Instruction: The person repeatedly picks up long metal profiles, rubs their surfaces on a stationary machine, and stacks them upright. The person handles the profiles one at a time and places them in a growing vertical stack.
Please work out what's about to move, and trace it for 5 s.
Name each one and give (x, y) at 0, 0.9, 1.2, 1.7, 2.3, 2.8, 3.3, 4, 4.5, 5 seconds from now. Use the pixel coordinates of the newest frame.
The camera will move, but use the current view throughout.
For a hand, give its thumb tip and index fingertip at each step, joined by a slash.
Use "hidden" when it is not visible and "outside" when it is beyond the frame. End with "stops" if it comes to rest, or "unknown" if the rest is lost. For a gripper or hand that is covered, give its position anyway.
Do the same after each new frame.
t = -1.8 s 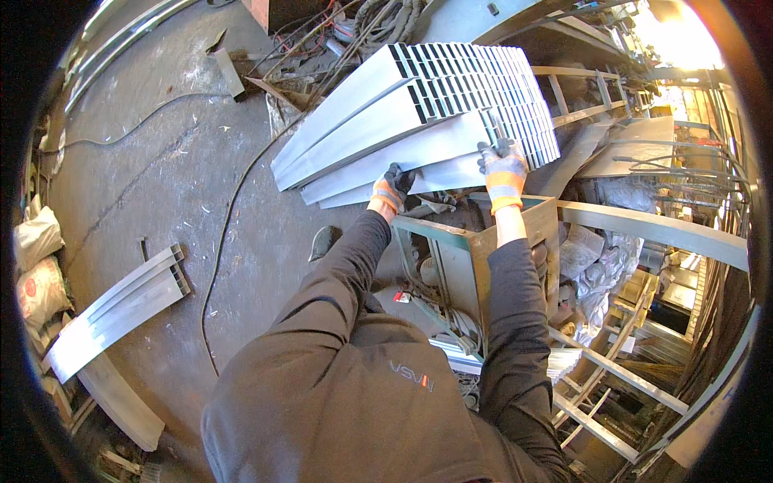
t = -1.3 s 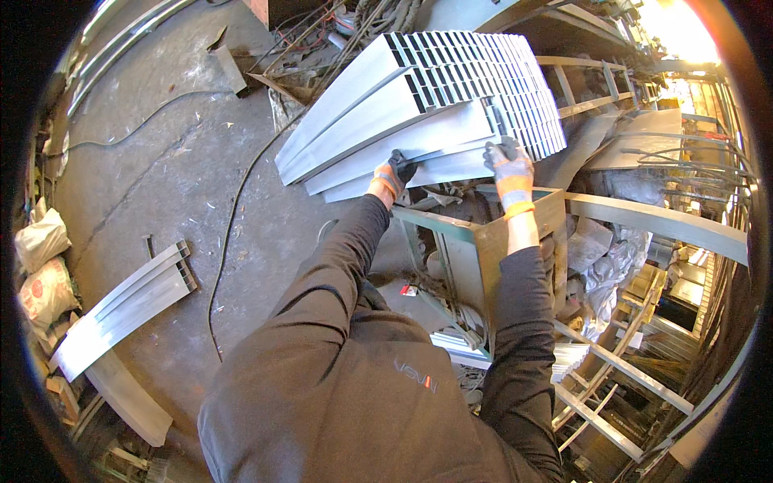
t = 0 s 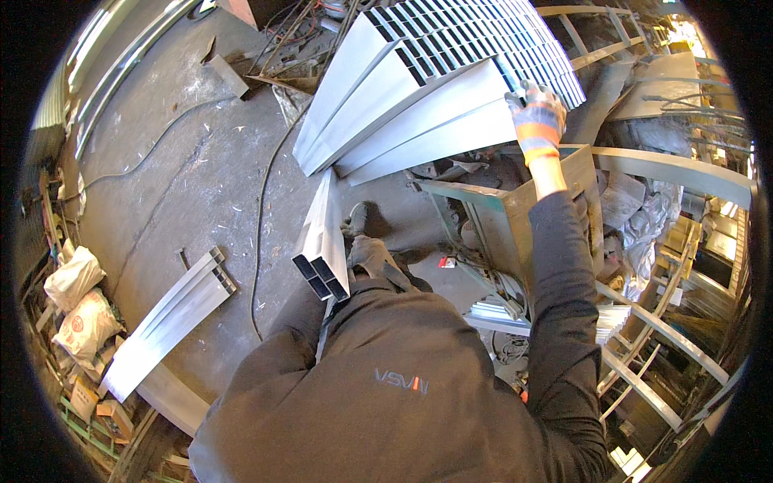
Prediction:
bundle of rectangular metal tubes: (321, 239) (354, 213) (331, 219) (299, 222) (301, 220) (302, 219) (305, 214) (310, 217) (317, 208) (322, 205)
left hand: (340, 248)/(345, 249) (362, 231)/(358, 223) (361, 247)/(357, 240) (358, 228)/(355, 221) (353, 232)/(351, 227) (356, 225)/(354, 220) (350, 243)/(350, 238) (350, 248)/(350, 243) (349, 243)/(352, 237) (352, 237)/(358, 231)
right hand: (511, 98)/(527, 85) (524, 125)/(531, 106) (526, 124)/(531, 105) (526, 124)/(528, 107) (512, 106)/(525, 93) (503, 87)/(520, 81) (501, 86)/(517, 78) (498, 83)/(517, 76) (522, 122)/(534, 113) (520, 122)/(532, 113)

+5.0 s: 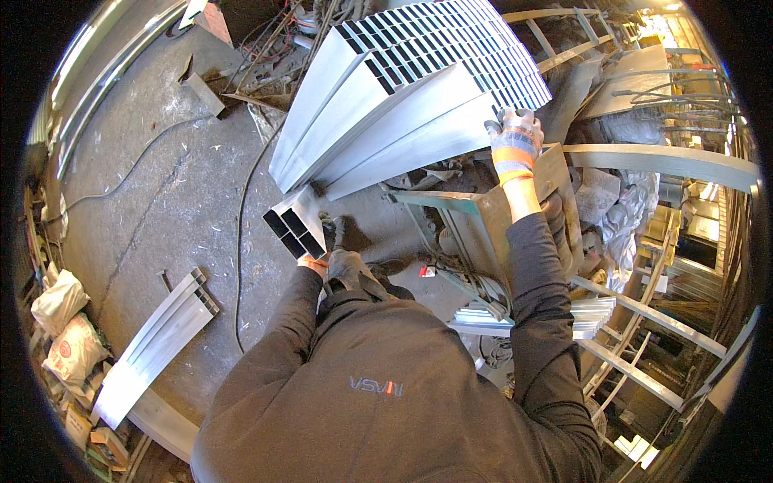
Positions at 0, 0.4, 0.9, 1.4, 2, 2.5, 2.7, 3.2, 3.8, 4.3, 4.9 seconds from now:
bundle of rectangular metal tubes: (300, 220) (298, 222) (297, 224) (369, 177) (374, 141) (376, 138) (385, 135) (396, 133) (406, 122) (397, 132) (399, 165)
left hand: (330, 250)/(336, 245) (328, 255)/(330, 250) (325, 260)/(330, 261) (351, 185)/(366, 179) (372, 138)/(388, 135) (379, 139)/(391, 138) (382, 141)/(392, 141) (376, 133)/(397, 142) (385, 120)/(398, 133) (367, 138)/(378, 151) (431, 310)/(431, 301)
right hand: (488, 124)/(500, 114) (482, 113)/(493, 106) (482, 110)/(492, 101) (407, 171)/(428, 126) (432, 102)/(437, 69) (440, 100)/(441, 67) (449, 110)/(452, 79) (457, 105)/(464, 94) (464, 154)/(473, 138) (432, 349)/(435, 347) (435, 370)/(436, 367)

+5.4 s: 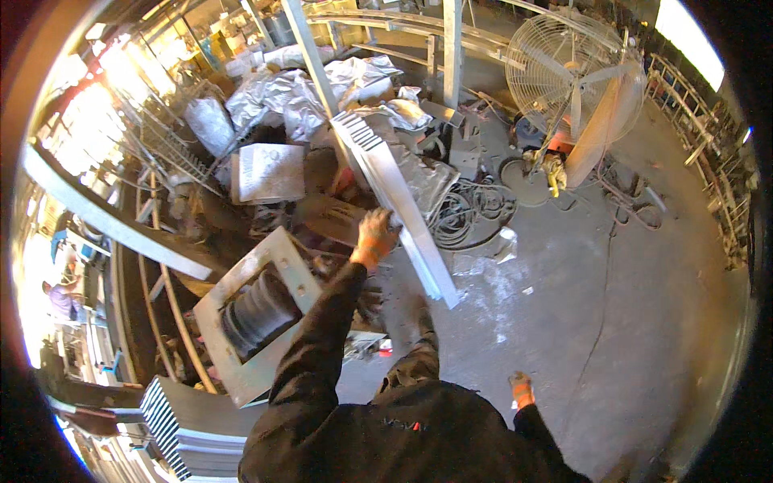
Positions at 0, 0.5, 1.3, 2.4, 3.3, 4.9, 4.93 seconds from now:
pair of long rectangular metal tubes: (408, 217) (404, 218) (450, 296) (361, 331) (311, 320) (350, 392) (344, 389)
left hand: (398, 229)/(391, 212) (387, 154)/(378, 139) (506, 253)/(498, 228) outside (314, 405)/(338, 403) outside outside
right hand: (506, 379)/(512, 373) (525, 365)/(530, 366) (486, 276)/(468, 263) (302, 335)/(290, 325) (233, 274)/(227, 256) (313, 431)/(297, 415) (306, 425)/(291, 410)

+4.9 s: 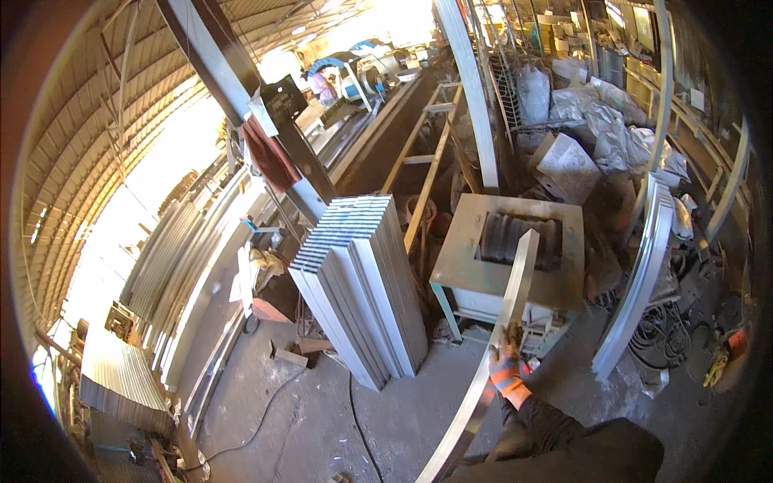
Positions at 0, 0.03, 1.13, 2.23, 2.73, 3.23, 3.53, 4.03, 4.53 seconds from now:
pair of long rectangular metal tubes: (494, 362) (495, 354) (514, 292) (514, 266) (523, 249) (510, 324) (497, 366) (510, 300) (519, 252)
left hand: (429, 462)/(431, 468) (431, 458)/(432, 463) (485, 385)/(472, 392) (485, 380)/(470, 369) (504, 346)/(491, 336) (468, 456)/(453, 446) outside (464, 412)/(454, 416) (504, 321)/(486, 331)
right hand: (493, 347)/(503, 324) (496, 337)/(505, 315) (501, 260)/(509, 245) (509, 241)/(517, 224) (521, 224)/(523, 211) (503, 308)/(506, 292) (487, 362)/(490, 341) (517, 277)/(516, 260) (509, 221)/(518, 208)

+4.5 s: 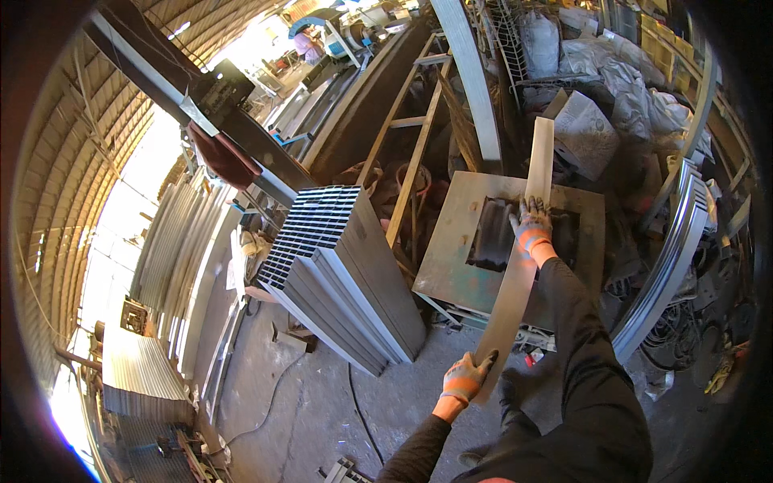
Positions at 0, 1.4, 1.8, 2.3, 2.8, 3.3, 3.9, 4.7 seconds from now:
pair of long rectangular metal tubes: (522, 266) (399, 471) outside (457, 388) (511, 301) (509, 316) (466, 414) (520, 269)
left hand: (494, 360)/(474, 363) outside outside outside (452, 401)/(445, 407) (454, 407)/(448, 415) outside (481, 388)/(470, 373)
right hand: (512, 217)/(525, 199) outside/(380, 467) outside (466, 353)/(487, 336) (507, 235)/(524, 216) (510, 244)/(526, 224) (466, 366)/(489, 342) (527, 210)/(536, 188)

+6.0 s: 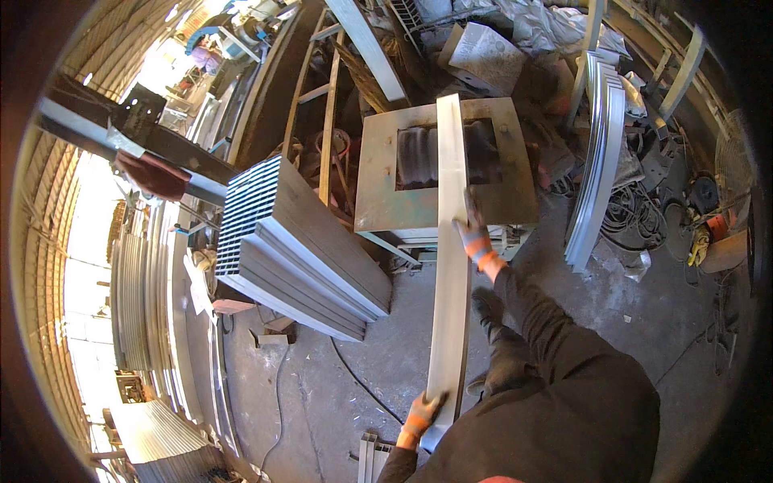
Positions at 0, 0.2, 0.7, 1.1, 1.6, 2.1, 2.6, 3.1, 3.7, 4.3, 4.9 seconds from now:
pair of long rectangular metal tubes: (453, 256) (454, 208) (451, 223) (449, 306) (435, 245) (444, 188) (436, 333) (432, 377) (427, 394) (434, 372) (456, 219)
left hand: (442, 395)/(437, 391) (453, 324)/(441, 315) (448, 339)/(438, 338) (439, 426)/(430, 422) (439, 382)/(417, 374) (447, 316)/(424, 299) (432, 450)/(416, 439) outside/(411, 475) (408, 481)/(427, 473) outside (452, 334)/(443, 340)
right hand: (453, 220)/(459, 197) (434, 159)/(438, 139) (431, 180)/(437, 161) (428, 279)/(437, 253) (420, 218)/(435, 187) (433, 159)/(440, 134) (418, 315)/(427, 282) (420, 386)/(436, 358) (443, 371)/(424, 375) (437, 347)/(438, 343) (446, 193)/(445, 174)

